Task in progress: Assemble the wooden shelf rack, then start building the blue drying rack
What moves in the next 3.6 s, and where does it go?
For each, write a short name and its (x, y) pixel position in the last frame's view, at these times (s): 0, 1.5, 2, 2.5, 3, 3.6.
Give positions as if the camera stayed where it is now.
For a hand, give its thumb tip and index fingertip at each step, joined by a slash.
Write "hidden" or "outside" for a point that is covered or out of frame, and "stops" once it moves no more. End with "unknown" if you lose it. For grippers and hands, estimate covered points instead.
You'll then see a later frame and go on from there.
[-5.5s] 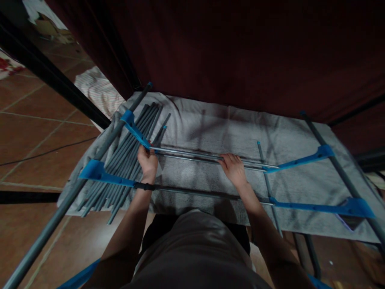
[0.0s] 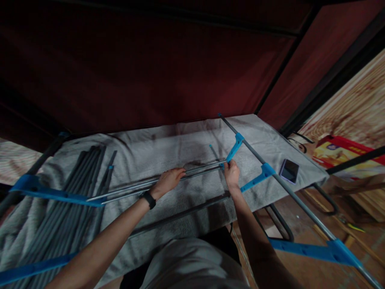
gray metal rod: hidden hidden hidden outside (114, 84) (173, 197)
right hand: (226, 162)/(225, 163) (212, 185)/(211, 180) (212, 186)/(210, 181) (212, 186)/(209, 182) (213, 186)/(209, 180) (211, 217)/(207, 219)

